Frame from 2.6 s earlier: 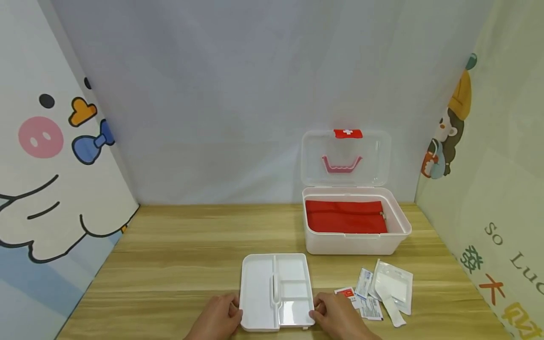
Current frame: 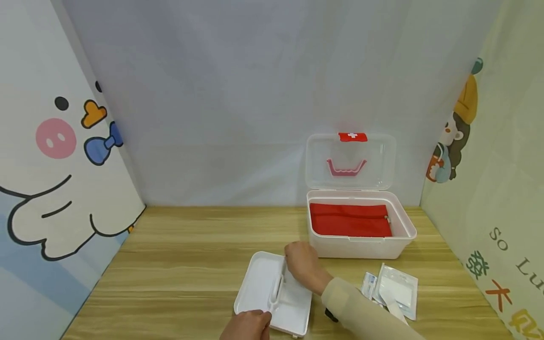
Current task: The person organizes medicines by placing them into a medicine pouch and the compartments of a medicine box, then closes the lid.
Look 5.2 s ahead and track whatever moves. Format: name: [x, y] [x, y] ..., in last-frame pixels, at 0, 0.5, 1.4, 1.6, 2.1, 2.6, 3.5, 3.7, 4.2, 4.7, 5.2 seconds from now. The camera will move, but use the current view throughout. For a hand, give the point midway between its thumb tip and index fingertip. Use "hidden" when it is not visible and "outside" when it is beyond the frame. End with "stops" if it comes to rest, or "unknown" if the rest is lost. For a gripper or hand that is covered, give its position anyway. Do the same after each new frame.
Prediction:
white compartment tray: [276, 292] [274, 292] [277, 291] [279, 290] [285, 287] stops
red and white sachet: [350, 301] [350, 301] [350, 301] [350, 301] [350, 301] [350, 301] [350, 301] [350, 302] [351, 302] [349, 292] [347, 278]
left hand: [261, 320] [248, 317] [247, 293] [248, 289] [252, 280] [256, 277] stops
right hand: [287, 254] [292, 258] [302, 269] [306, 273] [312, 278] [315, 280] [339, 284] [338, 292] [339, 294] [338, 278] [338, 264]

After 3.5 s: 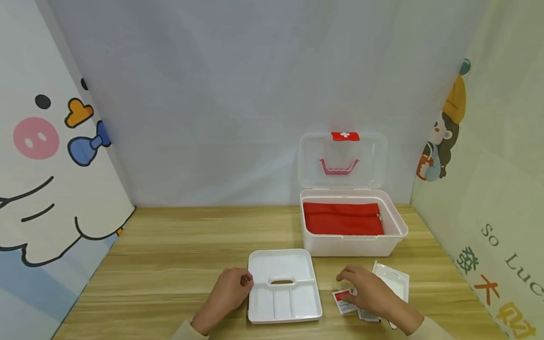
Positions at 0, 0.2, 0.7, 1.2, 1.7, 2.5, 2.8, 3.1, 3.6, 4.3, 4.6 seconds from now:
red and white sachet: [344, 300] [345, 301] [345, 300] [343, 290] [341, 277] [306, 257] [294, 259] [280, 271] [265, 292] [262, 304] [262, 307]
right hand: [333, 282] [332, 291] [334, 293] [332, 277] [332, 263] [301, 245] [290, 247] [276, 257] [261, 278] [256, 288] [256, 293]

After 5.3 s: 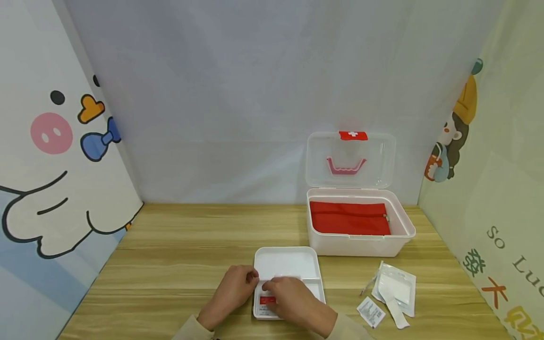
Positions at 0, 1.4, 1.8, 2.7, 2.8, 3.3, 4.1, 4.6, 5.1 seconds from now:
gray printed square sachet: [371, 312] [371, 312] [371, 312] [369, 311] [369, 311] [368, 311] [367, 311] [369, 311] [369, 297]
right hand: [264, 290] [329, 269] [342, 275] [353, 297] [353, 297] [351, 299] [350, 300] [351, 299] [354, 288]

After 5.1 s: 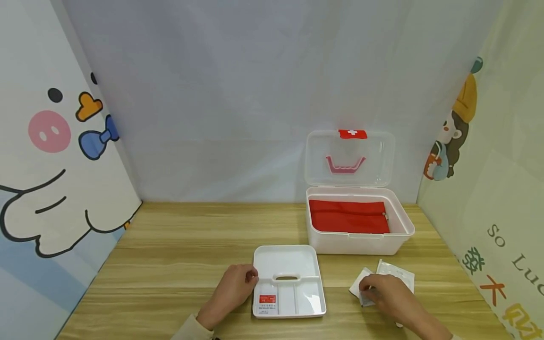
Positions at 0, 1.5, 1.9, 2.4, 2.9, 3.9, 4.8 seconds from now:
gray printed square sachet: [368, 296] [341, 265] [325, 271] [311, 286] [308, 294] [306, 302] [307, 302]
right hand: [353, 286] [331, 252] [316, 258] [302, 270] [299, 279] [294, 288] [295, 282]

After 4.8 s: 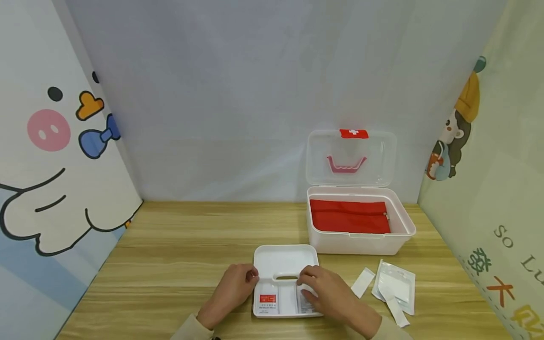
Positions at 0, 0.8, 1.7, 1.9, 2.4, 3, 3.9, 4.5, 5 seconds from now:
blue printed bandage packet: [362, 282] hidden [357, 288] [357, 289] [359, 284] [359, 283] [357, 282] [353, 276] [349, 277]
right hand: [295, 282] [322, 266] [341, 279] [342, 282] [345, 287] [350, 289] [348, 283] [349, 274] [350, 263]

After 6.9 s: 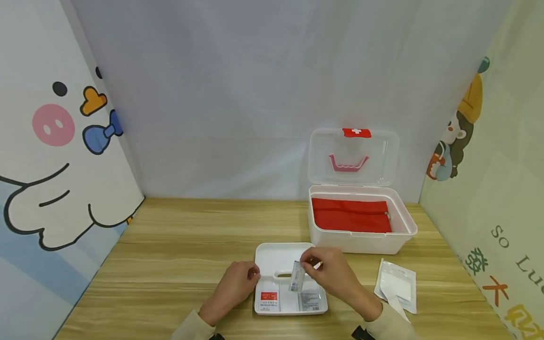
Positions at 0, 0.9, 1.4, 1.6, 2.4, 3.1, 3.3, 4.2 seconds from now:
blue printed bandage packet: [298, 276] [289, 291] stops
right hand: [297, 259] [287, 271] [288, 273] [289, 273] [303, 263] [345, 248] [356, 251] [376, 273]

